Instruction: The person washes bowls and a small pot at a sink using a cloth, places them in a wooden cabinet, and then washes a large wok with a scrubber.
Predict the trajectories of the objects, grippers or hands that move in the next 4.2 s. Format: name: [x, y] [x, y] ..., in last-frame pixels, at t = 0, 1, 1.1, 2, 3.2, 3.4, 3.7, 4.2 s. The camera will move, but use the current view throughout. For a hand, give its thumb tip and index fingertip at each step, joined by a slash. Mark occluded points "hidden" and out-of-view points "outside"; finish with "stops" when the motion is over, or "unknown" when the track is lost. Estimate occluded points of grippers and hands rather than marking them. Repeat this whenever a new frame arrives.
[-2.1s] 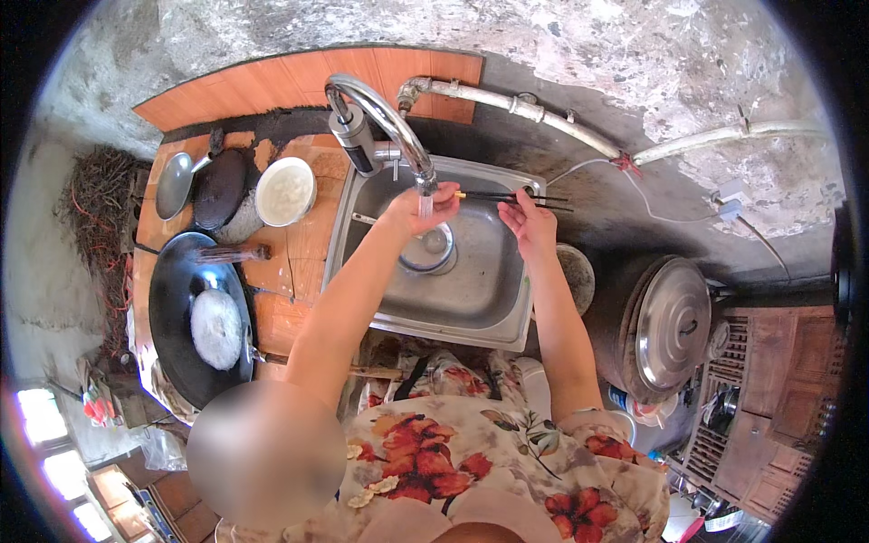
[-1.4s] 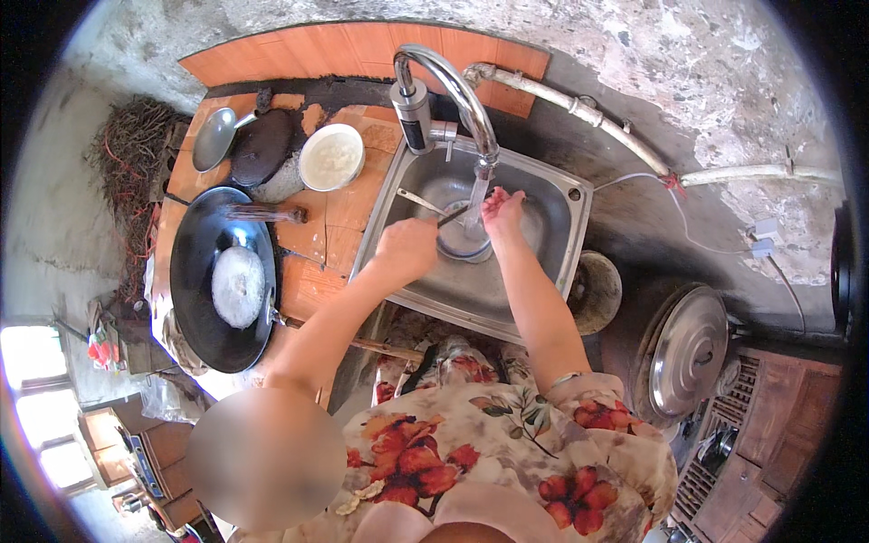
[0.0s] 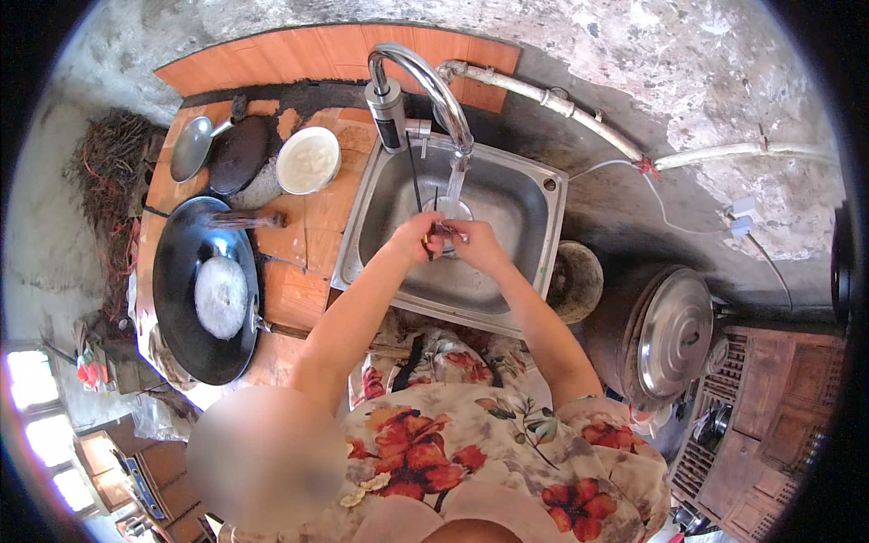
black chopsticks with gold bands: [422, 197] [450, 207] [452, 205] [441, 203] [458, 218] [451, 214] [516, 220] hidden
metal spoon: [445, 232] [457, 220] [456, 216] [443, 221] [451, 218] [436, 222] [511, 223] hidden
left hand: [440, 215]/[439, 224] [453, 216]/[451, 236] [456, 211]/[450, 230] [447, 212]/[442, 229] [425, 250]/[419, 241] [417, 239]/[421, 254] [470, 197]/[475, 203] [432, 229]/[408, 221]
right hand: [450, 232]/[448, 225] [476, 196]/[466, 196] [474, 198]/[466, 197] [458, 203]/[457, 200] [469, 188]/[452, 184] [457, 186]/[436, 189] [553, 188]/[534, 193] [466, 221]/[474, 222]

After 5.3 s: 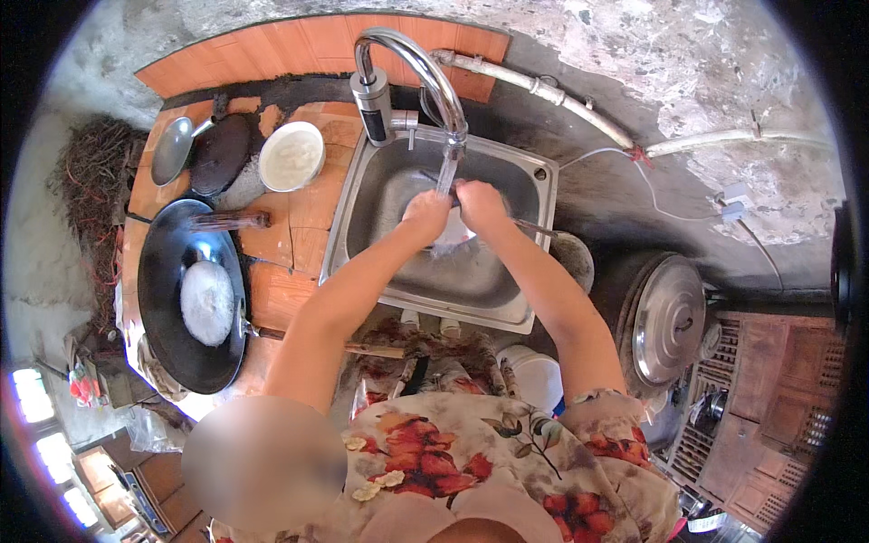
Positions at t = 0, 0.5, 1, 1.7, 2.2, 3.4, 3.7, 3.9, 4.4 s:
black chopsticks with gold bands: [478, 204] [465, 254] [468, 251] [456, 248] [479, 257] [514, 259] [537, 277] [531, 276] [543, 269]
metal spoon: [500, 217] [469, 262] [466, 260] [449, 251] [476, 259] [516, 248] [545, 249] [540, 242] [547, 240]
small blue-rimmed floral bowl: [451, 221] [439, 202] [449, 207] [441, 189] [462, 201] [494, 198] [521, 212] [517, 207] [523, 202]
small blue-rimmed floral bowl: hidden hidden [423, 219] [423, 219] [423, 219] [431, 216] [435, 217] [433, 220] [416, 197]
left hand: [443, 209]/[446, 199] [441, 196]/[426, 184] [432, 196]/[431, 185] [420, 185]/[441, 183] [456, 214]/[456, 200] [444, 222]/[431, 207] [457, 239]/[440, 224] [419, 227]/[401, 213] [407, 208]/[404, 186]
right hand: [466, 202]/[466, 197] [448, 224]/[445, 226] [461, 221]/[458, 216] [444, 208]/[435, 207] [474, 221]/[475, 211] [505, 217]/[502, 212] [537, 234]/[532, 228] [528, 230]/[520, 221] [537, 223]/[528, 214]

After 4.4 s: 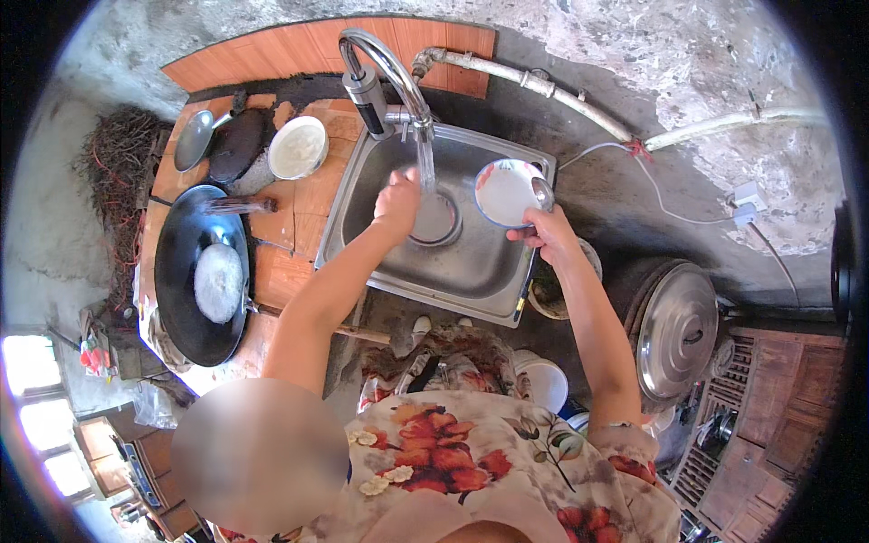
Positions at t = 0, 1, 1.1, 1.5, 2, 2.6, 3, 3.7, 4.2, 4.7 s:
black chopsticks with gold bands: [532, 263] [533, 304] [531, 307] [553, 328] [514, 294] [476, 267] [473, 242] [540, 269] [527, 286] [525, 294]
metal spoon: [538, 233] [541, 281] [540, 284] [566, 308] [518, 270] [475, 254] [474, 229] [539, 247] [531, 263] [530, 270]
small blue-rimmed floral bowl: [511, 193] [526, 225] [523, 231] [558, 250] [498, 224] [462, 213] [447, 204] [504, 217] [505, 235] [507, 239]
small blue-rimmed floral bowl: [414, 190] [427, 191] [429, 192] [461, 168] [430, 161] [434, 186] [448, 187] [503, 204] [507, 222] [509, 227]
small blue-rimmed floral bowl: [433, 219] [433, 219] [433, 219] [433, 219] [433, 219] [433, 219] [433, 219] [435, 223] [422, 198] [424, 178]
left hand: [405, 201]/[402, 180] [401, 209]/[402, 175] [402, 205]/[406, 172] [446, 185]/[444, 172] [424, 178]/[419, 161] [412, 172]/[418, 180] [415, 156]/[432, 177] [412, 215]/[407, 199] [415, 212]/[410, 193] [426, 189]/[444, 182]
right hand: [526, 215]/[519, 207] [536, 255]/[533, 241] [534, 258]/[532, 243] [562, 277]/[560, 263] [509, 246]/[504, 234] [467, 197]/[464, 201] [455, 196]/[464, 201] [523, 223]/[525, 217] [520, 242]/[520, 238] [520, 250]/[518, 248]

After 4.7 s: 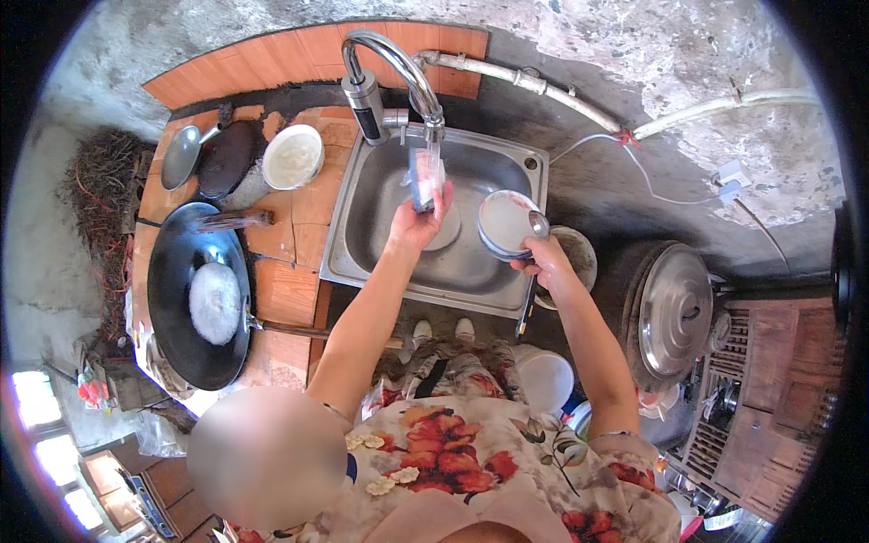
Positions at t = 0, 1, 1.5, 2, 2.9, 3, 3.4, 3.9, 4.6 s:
black chopsticks with gold bands: [531, 285] [501, 267] [497, 262] [475, 267] [535, 291] [536, 293] [530, 301] [543, 310] [531, 308]
metal spoon: [534, 262] [500, 252] [496, 250] [472, 262] [530, 286] [531, 287] [525, 295] [538, 305] [530, 301]
small blue-rimmed floral bowl: [509, 233] [474, 231] [466, 226] [445, 215] [520, 218] [521, 219] [516, 229] [533, 238] [512, 238]
small blue-rimmed floral bowl: [511, 221] [476, 219] [465, 216] [453, 204] [537, 210] [538, 211] [534, 224] [552, 231] [528, 230]
small blue-rimmed floral bowl: [425, 179] [453, 186] [456, 201] [460, 192] [553, 203] [555, 205] [553, 221] [572, 230] [547, 227]
larger white bowl with blue flower: [439, 228] [439, 228] [439, 228] [439, 228] [434, 203] [435, 203] [448, 193] [488, 187] [454, 183]
left hand: [425, 190]/[443, 182] [423, 178]/[436, 181] [426, 180]/[440, 172] [430, 160]/[434, 173] [432, 235]/[433, 223] [425, 231]/[420, 213] [409, 210]/[402, 167] [431, 188]/[436, 156] [426, 195]/[430, 179]
right hand: [523, 243]/[520, 241] [491, 233]/[494, 229] [491, 198]/[477, 210] [467, 214]/[449, 226] [540, 223]/[512, 228] [541, 226]/[512, 230] [537, 236]/[511, 238] [555, 247]/[527, 246] [533, 251]/[509, 255]

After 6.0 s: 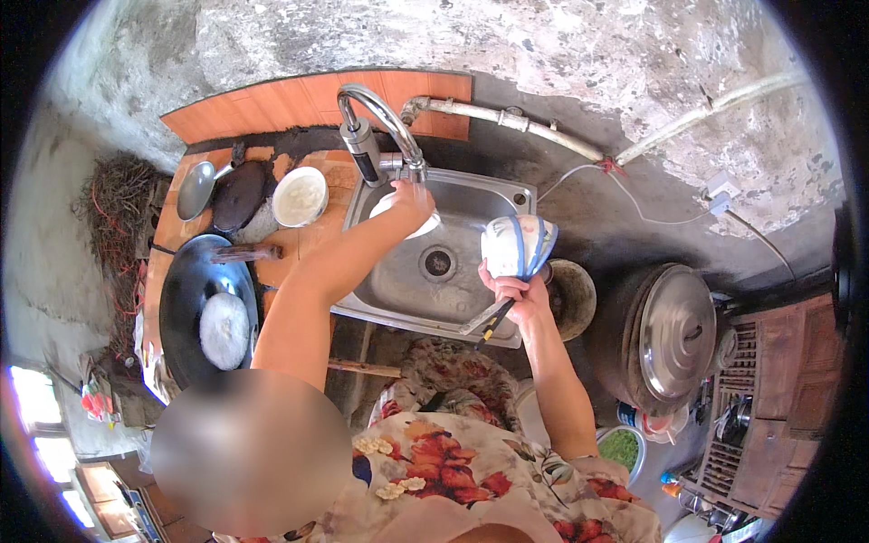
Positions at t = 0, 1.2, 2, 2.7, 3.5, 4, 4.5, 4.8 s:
black chopsticks with gold bands: [505, 308] [486, 312] [486, 307] [484, 307] [466, 324] [522, 488] outside outside
metal spoon: [497, 304] [476, 302] [476, 300] [475, 298] [453, 322] [540, 478] outside outside
small blue-rimmed floral bowl: [505, 248] [472, 229] [479, 238] [479, 241] [474, 256] [559, 434] outside outside
small blue-rimmed floral bowl: [524, 247] [491, 236] [500, 243] [499, 243] [492, 258] [570, 437] outside outside
small blue-rimmed floral bowl: [542, 246] [511, 242] [517, 248] [518, 247] [509, 261] [581, 441] outside outside
larger white bowl with blue flower: [405, 216] [402, 217] [413, 229] [413, 233] [412, 235] [419, 306] [578, 445] [615, 478]
left hand: [417, 207]/[417, 199] [378, 215]/[386, 185] [391, 225]/[399, 198] [392, 230]/[402, 203] [388, 228]/[396, 204] [394, 318]/[406, 298] [559, 455]/[563, 443] [605, 481]/[604, 471]
right hand: [515, 261]/[491, 256] [474, 246]/[440, 232] [484, 253]/[451, 243] [485, 255]/[452, 248] [481, 273]/[454, 265] [560, 455]/[566, 444] outside outside

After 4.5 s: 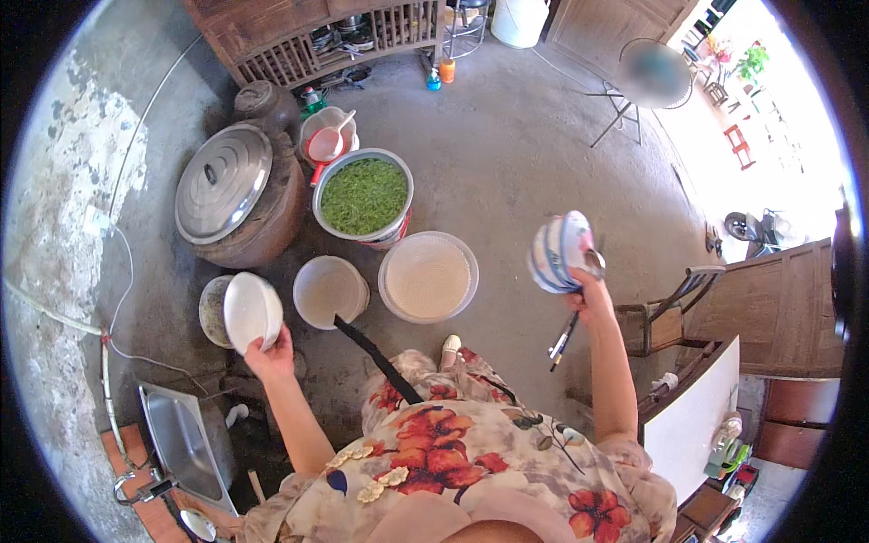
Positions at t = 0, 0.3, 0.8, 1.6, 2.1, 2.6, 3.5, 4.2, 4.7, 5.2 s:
black chopsticks with gold bands: [572, 326] [595, 308] [610, 185] [502, 36] [421, 2] outside outside outside outside outside
metal spoon: [577, 310] [604, 295] [614, 169] [500, 31] [417, 1] outside outside outside outside outside
small blue-rimmed floral bowl: [549, 259] [583, 249] [587, 143] [467, 21] [387, 5] outside outside outside outside outside
small blue-rimmed floral bowl: [561, 252] [595, 244] [594, 136] [471, 18] [389, 2] outside outside outside outside outside
small blue-rimmed floral bowl: [574, 246] [606, 240] [602, 130] [473, 14] outside outside outside outside outside outside
larger white bowl with blue flower: [253, 314] [306, 224] [390, 134] outside outside outside [201, 9] outside stops
left hand: [259, 336]/[264, 324] [295, 250]/[300, 247] [371, 152]/[370, 153] outside outside outside [187, 14]/[183, 22] outside/[232, 11] outside outside
right hand: [569, 269]/[570, 270] [603, 260]/[601, 262] [604, 143]/[602, 146] [481, 20]/[481, 23] outside/[397, 2] outside outside outside outside outside

